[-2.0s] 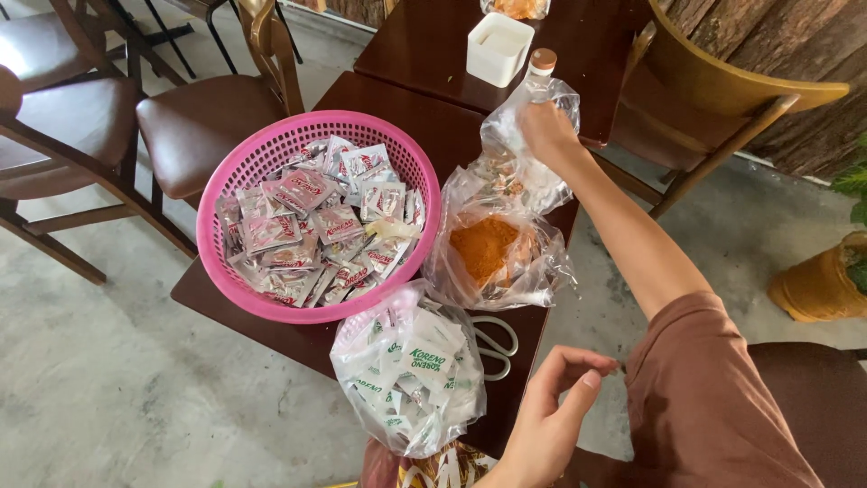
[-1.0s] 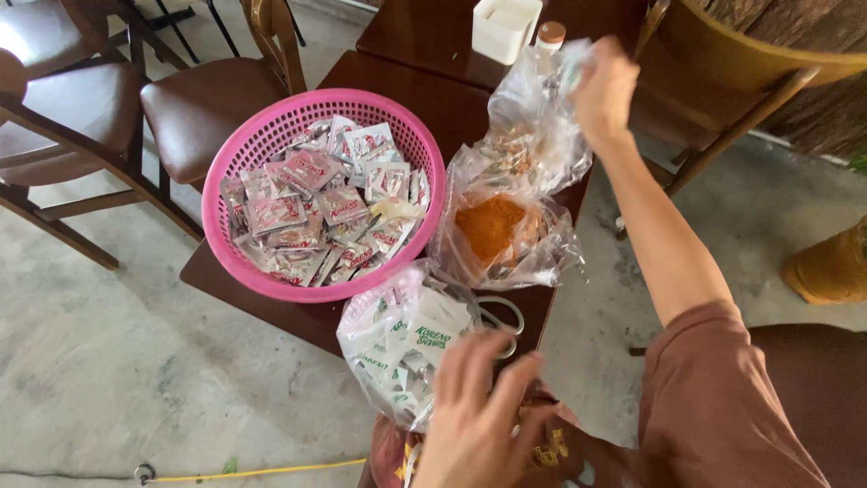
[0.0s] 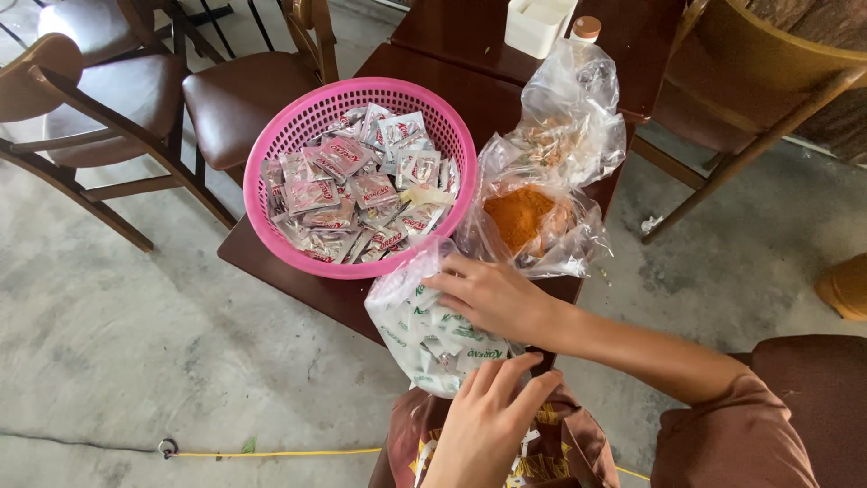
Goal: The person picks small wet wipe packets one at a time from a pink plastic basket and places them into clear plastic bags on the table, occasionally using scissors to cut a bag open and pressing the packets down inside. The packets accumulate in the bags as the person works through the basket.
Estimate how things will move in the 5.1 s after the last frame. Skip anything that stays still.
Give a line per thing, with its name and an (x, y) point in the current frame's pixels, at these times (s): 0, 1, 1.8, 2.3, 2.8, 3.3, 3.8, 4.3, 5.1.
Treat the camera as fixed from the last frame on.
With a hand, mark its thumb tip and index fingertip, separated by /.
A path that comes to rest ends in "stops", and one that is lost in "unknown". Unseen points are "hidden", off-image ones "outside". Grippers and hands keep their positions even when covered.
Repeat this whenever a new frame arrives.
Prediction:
white packet with green print: (442, 309) (467, 315) stops
left hand: (528, 410)/(551, 374) (542, 416)/(536, 364) (393, 185)/(368, 144) (374, 171)/(348, 127) (384, 177)/(370, 167) (367, 169)/(351, 151) (354, 186)/(359, 178) (332, 170)/(341, 154) (333, 163)/(332, 157)
right hand: (441, 304)/(426, 282) (401, 169)/(398, 166) (418, 171)/(406, 160) (414, 168)/(397, 158) (437, 167)/(412, 166) (429, 180)/(401, 189) (433, 184)/(395, 185) stops

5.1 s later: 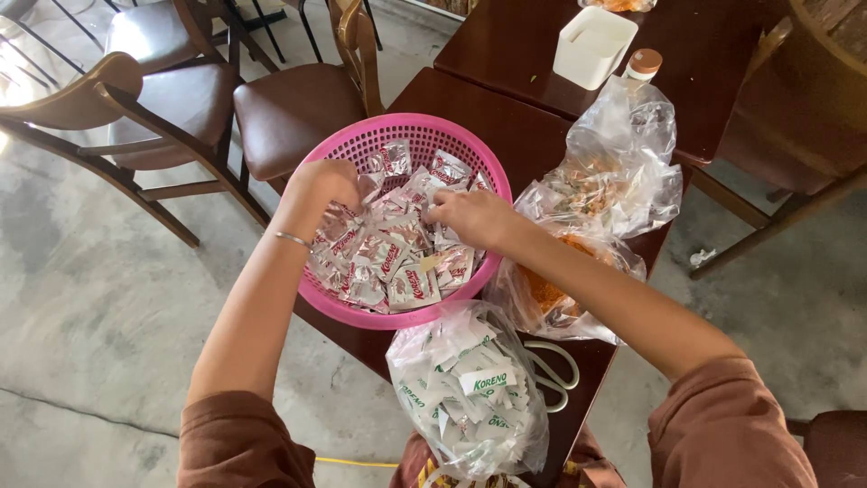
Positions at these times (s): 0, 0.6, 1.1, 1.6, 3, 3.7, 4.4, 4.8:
pair of white packets with green print: hidden (436, 193) (480, 247) (477, 318) (525, 298) (514, 336) (502, 387) (488, 400)
left hand: (364, 192)/(364, 185) (403, 176)/(411, 160) (458, 265)/(454, 233) (463, 326)/(449, 288) (419, 345)/(415, 304) (513, 371)/(454, 307) (489, 401)/(493, 378) (485, 407)/(487, 397)
right hand: (463, 222)/(425, 222) (460, 187)/(454, 173) (504, 229)/(496, 218) (505, 298)/(493, 280) (546, 264)/(552, 261) (537, 328)/(542, 323) (526, 384)/(541, 381) (520, 390)/(531, 389)

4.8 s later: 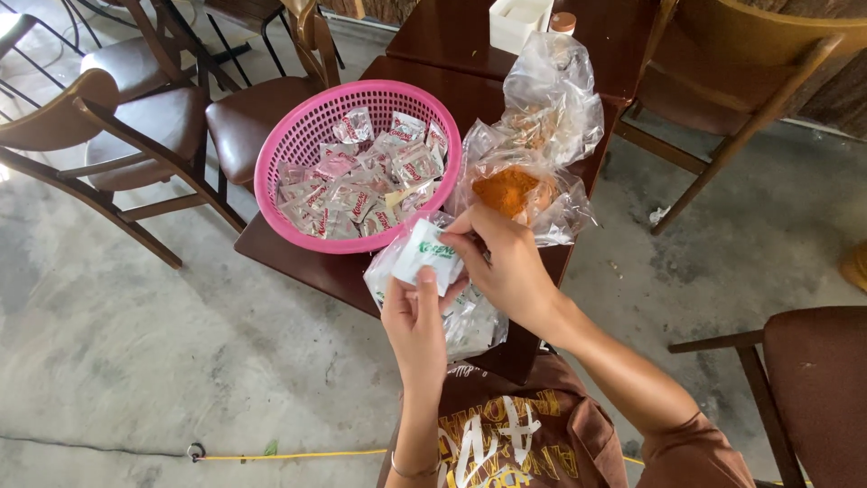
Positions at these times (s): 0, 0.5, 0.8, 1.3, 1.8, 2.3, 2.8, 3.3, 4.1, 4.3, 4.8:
grey-handled scissors: (505, 289) (503, 284) (501, 282) (547, 300) (530, 321) (494, 307) (465, 295) (460, 296) (546, 290) (511, 284) (506, 238)
pair of white packets with green print: (429, 256) (405, 280) (389, 301) (418, 297) (442, 290) (422, 292) (416, 293) (420, 306) (396, 307) (425, 301) (474, 280)
left hand: (429, 268)/(433, 266) (408, 289)/(407, 267) (390, 304)/(394, 287) (419, 303)/(420, 288) (441, 298)/(446, 281) (426, 296)/(430, 279) (418, 299)/(419, 285) (426, 303)/(429, 297) (400, 303)/(407, 291) (428, 298)/(432, 283) (474, 285)/(483, 267)
right hand: (449, 236)/(457, 232) (476, 253)/(464, 232) (512, 314)/(507, 274) (568, 329)/(576, 298) (537, 385)/(530, 323) (492, 361)/(514, 333) (458, 331)/(495, 313) (456, 323)/(496, 309) (541, 314)/(579, 326) (520, 304)/(530, 273) (495, 305)/(508, 263)

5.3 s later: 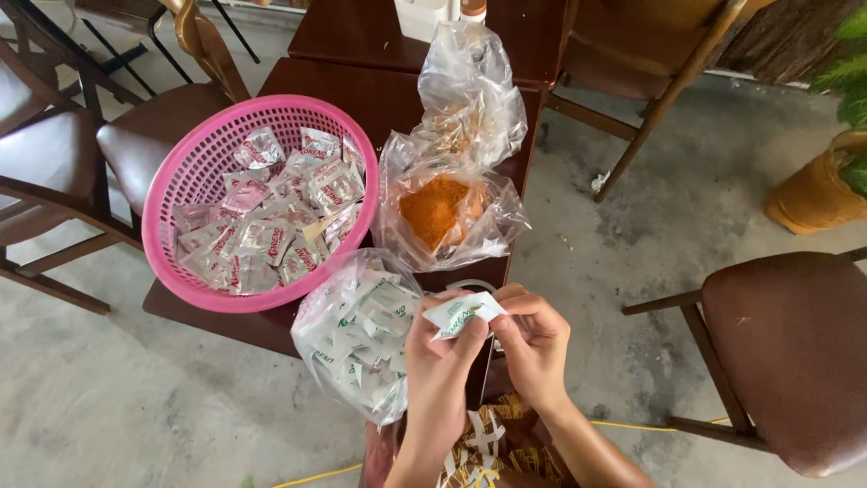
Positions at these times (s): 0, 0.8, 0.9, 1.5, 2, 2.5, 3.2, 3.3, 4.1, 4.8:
pair of white packets with green print: (463, 314) (514, 212) (522, 147) (462, 107) (446, 96) (453, 100) (473, 86) (480, 84) (451, 177) (343, 341)
left hand: (476, 320)/(468, 300) (525, 268)/(468, 216) (533, 276)/(484, 223) (568, 344)/(550, 289) (549, 362)/(540, 308) (531, 358)/(521, 314) (519, 359)/(512, 315) (514, 359)/(508, 316) (405, 383)/(385, 346) (404, 406)/(387, 365)
right hand: (495, 318)/(495, 313) (533, 209)/(517, 209) (544, 149)/(532, 145) (470, 90)/(456, 101) (454, 73)/(448, 70) (474, 70)/(467, 71) (469, 71)/(470, 70) (479, 66)/(487, 63) (443, 162)/(441, 172) (336, 335)/(332, 308)

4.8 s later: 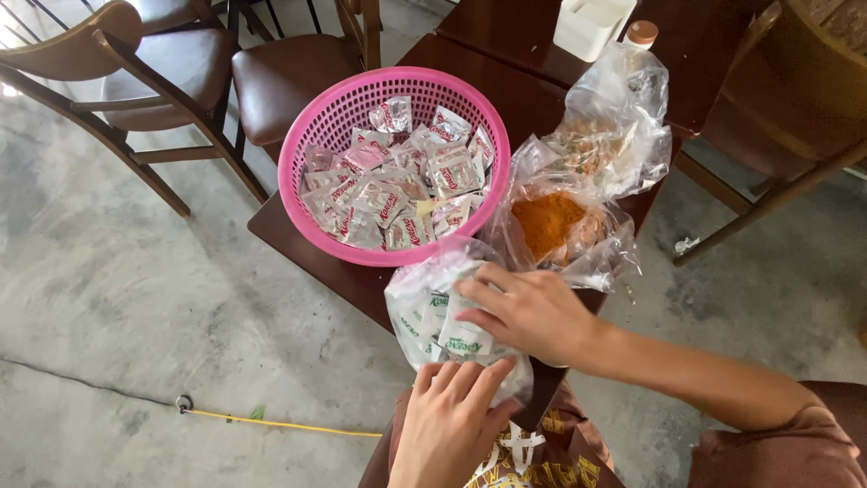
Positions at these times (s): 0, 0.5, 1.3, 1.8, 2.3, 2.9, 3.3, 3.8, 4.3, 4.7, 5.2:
pair of white packets with green print: hidden hidden hidden hidden hidden hidden hidden hidden (382, 153) (422, 146) (494, 190)
left hand: (513, 408)/(509, 363) (373, 253)/(319, 217) (377, 249)/(346, 236) (339, 210)/(319, 185) (328, 188)/(322, 180) (347, 189)/(340, 191) (383, 184)/(361, 200) (385, 226)/(357, 168) (356, 173)/(343, 147) (377, 154)/(373, 155) (502, 222)/(497, 185)
right hand: (462, 316)/(463, 290) (386, 254)/(338, 222) (359, 229)/(353, 173) (410, 200)/(403, 199) (420, 205)/(421, 202) (416, 194)/(401, 185) (414, 193)/(409, 193) (416, 193)/(411, 196) (416, 137)/(422, 139) (464, 165)/(473, 145) (505, 203)/(515, 166)

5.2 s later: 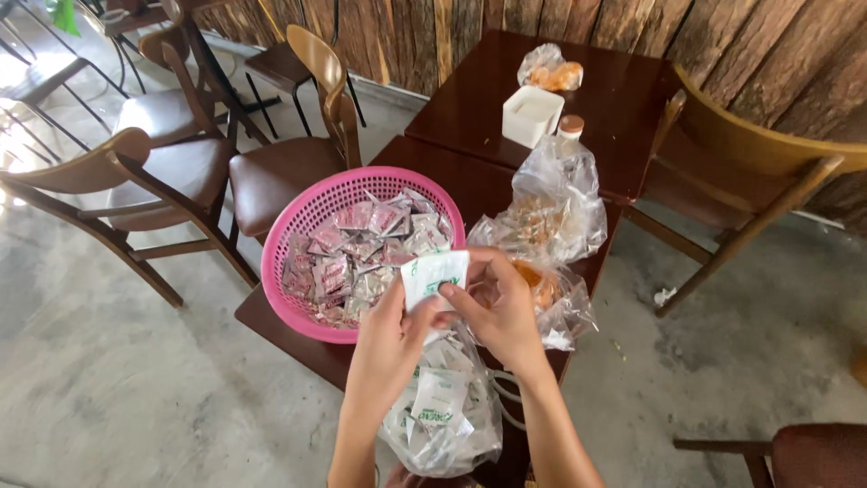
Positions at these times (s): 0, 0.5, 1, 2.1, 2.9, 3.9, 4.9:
grey-handled scissors: (505, 393) (505, 393) (505, 393) (505, 393) (517, 391) (528, 415) (498, 414)
pair of white packets with green print: (435, 278) (441, 351) (524, 305) (474, 324) (425, 342) (445, 385) (446, 407)
left hand: (442, 304)/(437, 274) (431, 361)/(432, 332) (407, 355)/(411, 310) (460, 333)/(457, 308) (427, 343)/(420, 322) (439, 401)/(438, 370) (447, 421)/(450, 405)
right hand: (446, 287)/(453, 256) (463, 341)/(462, 330) (541, 315)/(561, 325) (507, 327)/(512, 326) (546, 421)/(543, 389) (524, 465)/(518, 427) (493, 464)/(535, 438)

